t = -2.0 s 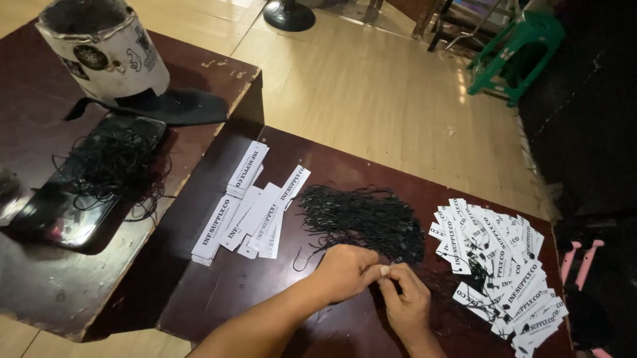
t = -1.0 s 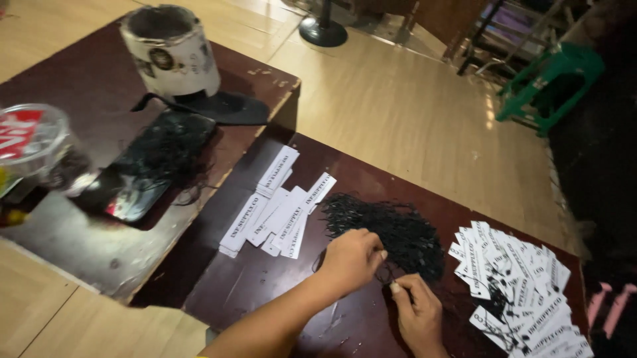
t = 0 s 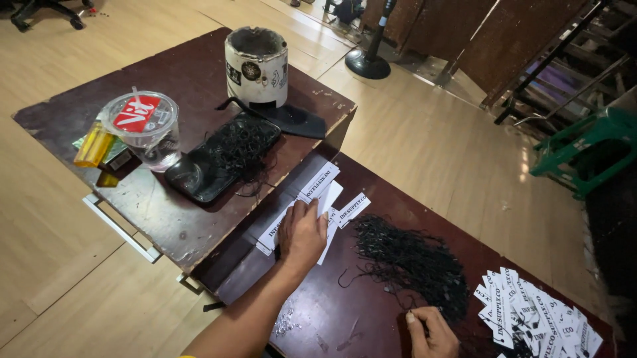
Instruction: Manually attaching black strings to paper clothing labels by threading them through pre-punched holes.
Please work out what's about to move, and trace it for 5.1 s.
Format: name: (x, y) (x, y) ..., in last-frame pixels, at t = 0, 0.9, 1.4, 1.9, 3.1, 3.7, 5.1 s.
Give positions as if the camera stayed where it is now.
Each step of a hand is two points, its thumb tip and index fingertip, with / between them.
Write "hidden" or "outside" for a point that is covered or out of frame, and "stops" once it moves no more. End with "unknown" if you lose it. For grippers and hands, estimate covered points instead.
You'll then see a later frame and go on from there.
white printed paper label: (326, 199) (367, 260) (419, 300) (405, 312) (407, 316) (394, 330) (431, 312)
thin black string: (406, 305) hidden hidden (417, 323) (415, 314) hidden (405, 303)
left hand: (324, 215)/(316, 201) (347, 249)/(359, 240) (413, 285)/(422, 271) (416, 296)/(420, 293) (415, 310)/(418, 316) (413, 311)/(415, 314) (407, 277)/(398, 282)
right hand: (411, 312)/(408, 321) (410, 317)/(408, 318) (429, 316)/(425, 317) (428, 314)/(424, 321) (416, 317)/(418, 329) (413, 317)/(416, 330) (414, 318)/(412, 315)

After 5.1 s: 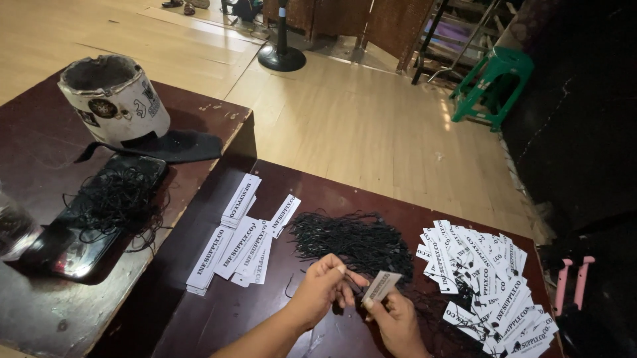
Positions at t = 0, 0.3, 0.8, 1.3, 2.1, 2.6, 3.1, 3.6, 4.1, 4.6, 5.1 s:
white printed paper label: (380, 288) (399, 275) (402, 274) (404, 273) (426, 280) (531, 312) (512, 313) (506, 308) stops
thin black string: (354, 289) (356, 284) (356, 282) (359, 289) (415, 319) (495, 339) (481, 339) hidden hidden hidden hidden
left hand: (346, 266)/(339, 274) (342, 265)/(338, 273) (338, 264)/(336, 271) (345, 276)/(338, 282) (374, 313)/(380, 298) (368, 306)/(373, 291) (371, 307)/(375, 294) (358, 282)/(363, 279) (349, 289)/(356, 288) (339, 285)/(329, 284) (344, 274)/(336, 274)
right hand: (368, 299)/(367, 296) (382, 291)/(381, 288) (384, 289)/(383, 287) (386, 288)/(383, 287) (423, 311)/(417, 319) (520, 340)/(528, 332) (512, 341)/(514, 330) (488, 326)/(488, 317) (398, 297)/(392, 289) (390, 298)/(385, 290) (379, 303)/(375, 295)

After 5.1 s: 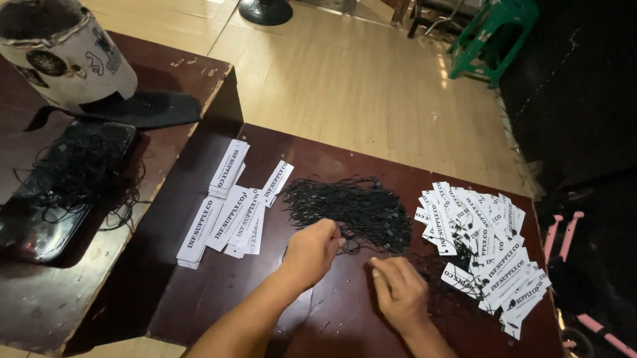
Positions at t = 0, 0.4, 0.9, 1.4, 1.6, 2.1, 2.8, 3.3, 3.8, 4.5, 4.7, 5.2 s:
thin black string: (349, 248) (351, 252) (358, 262) (359, 266) (360, 267) (370, 256) (368, 269) (365, 259) (361, 251) (355, 247) (356, 249) (367, 279)
left hand: (341, 240)/(332, 241) (336, 246)/(341, 245) (352, 261)/(356, 259) (360, 268)/(357, 261) (364, 270)/(357, 263) (355, 259)/(353, 256) (361, 276)/(370, 258) (363, 265)/(362, 262) (342, 237)/(342, 236) (318, 212)/(322, 214) (330, 222)/(335, 217) (368, 278)/(368, 262)
right hand: (378, 268)/(373, 261) (362, 272)/(358, 259) (363, 271)/(363, 255) (364, 272)/(362, 258) (364, 272)/(362, 272) (390, 260)/(383, 258) (379, 267)/(376, 266) (371, 273)/(373, 252) (387, 260)/(378, 253) (403, 258)/(399, 248) (398, 259)/(394, 250) (367, 282)/(367, 259)

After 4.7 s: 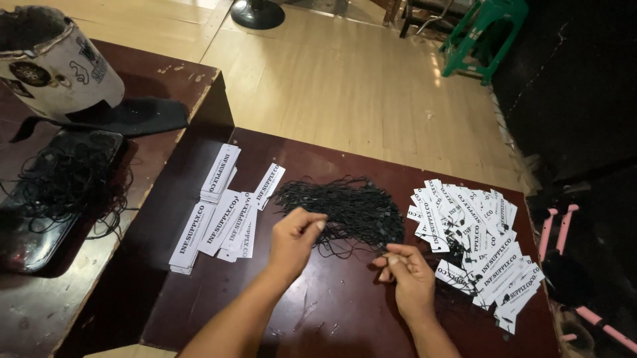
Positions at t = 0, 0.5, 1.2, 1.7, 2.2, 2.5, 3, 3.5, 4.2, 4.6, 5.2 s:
white printed paper label: (219, 223) (219, 223) (219, 223) (219, 223) (219, 223) (219, 223) (233, 208) (185, 231) (131, 279) (189, 276) (192, 272)
thin black string: (349, 250) (360, 280) (359, 273) (352, 255) (351, 254) (351, 257) (352, 256) hidden hidden hidden hidden
left hand: (322, 223)/(327, 219) (361, 278)/(361, 262) (358, 272)/(363, 257) (336, 239)/(337, 226) (232, 219)/(218, 213) (224, 208)/(224, 204) (233, 211)/(230, 211) (221, 215)/(220, 197) (215, 228)/(209, 225) (244, 237)/(242, 239) (233, 265)/(242, 236)
right hand: (392, 258)/(387, 249) (361, 282)/(360, 260) (361, 277)/(358, 275) (365, 271)/(363, 269) (364, 271)/(363, 268) (364, 272)/(363, 271) (366, 270)/(364, 270) (317, 270)/(315, 274) unknown

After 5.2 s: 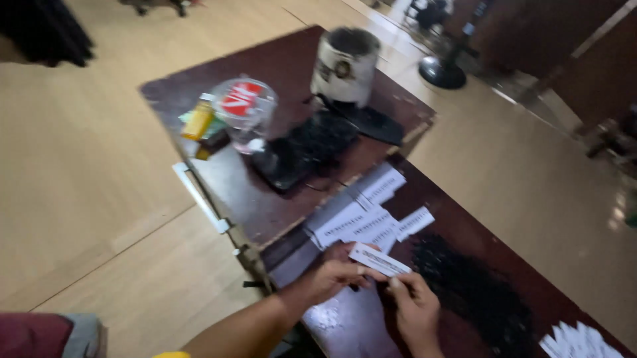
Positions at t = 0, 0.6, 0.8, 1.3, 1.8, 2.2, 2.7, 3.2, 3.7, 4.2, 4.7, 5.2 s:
white printed paper label: (380, 262) (371, 259) (368, 268) (375, 294) (369, 298) (374, 293) (401, 262) (466, 284) (526, 345) outside outside outside
thin black string: hidden hidden (383, 288) (391, 282) (390, 284) (389, 285) (387, 286) (413, 302) hidden hidden hidden hidden
left hand: (366, 271)/(378, 253) (368, 248)/(369, 231) (368, 246)/(374, 244) (387, 279)/(394, 276) (390, 270)/(389, 279) (389, 271)/(387, 277) (383, 260)/(382, 268) (371, 236)/(366, 246) (415, 293)/(412, 295) (413, 305)/(411, 302) (411, 307)/(408, 305) (452, 297)/(451, 295)
right hand: (396, 281)/(393, 283) (385, 290)/(383, 293) (392, 288)/(386, 291) (399, 280)/(394, 284) (395, 282)/(391, 284) (394, 283)/(390, 285) (401, 288)/(402, 286) (450, 309)/(451, 311) outside outside outside outside

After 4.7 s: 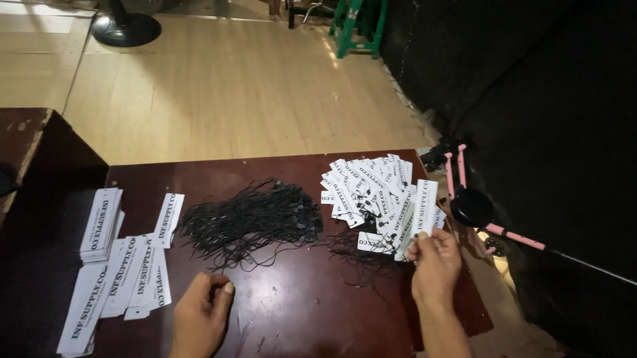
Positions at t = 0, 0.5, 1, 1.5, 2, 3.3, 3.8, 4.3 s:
white printed paper label: (425, 209) (408, 218) hidden hidden hidden hidden hidden hidden
thin black string: hidden hidden (234, 250) (258, 253) (253, 248) (284, 237) (283, 252) (267, 260)
left hand: (228, 288)/(227, 288) (243, 249)/(241, 248) (222, 239)/(224, 237) (248, 249)/(252, 245) (242, 252)/(249, 245) (229, 232)/(233, 236) (269, 255)/(270, 252) (265, 261)/(265, 256)
right hand: (422, 237)/(429, 234) (408, 238)/(412, 229) (253, 265)/(250, 266) (262, 256)/(268, 254) unknown

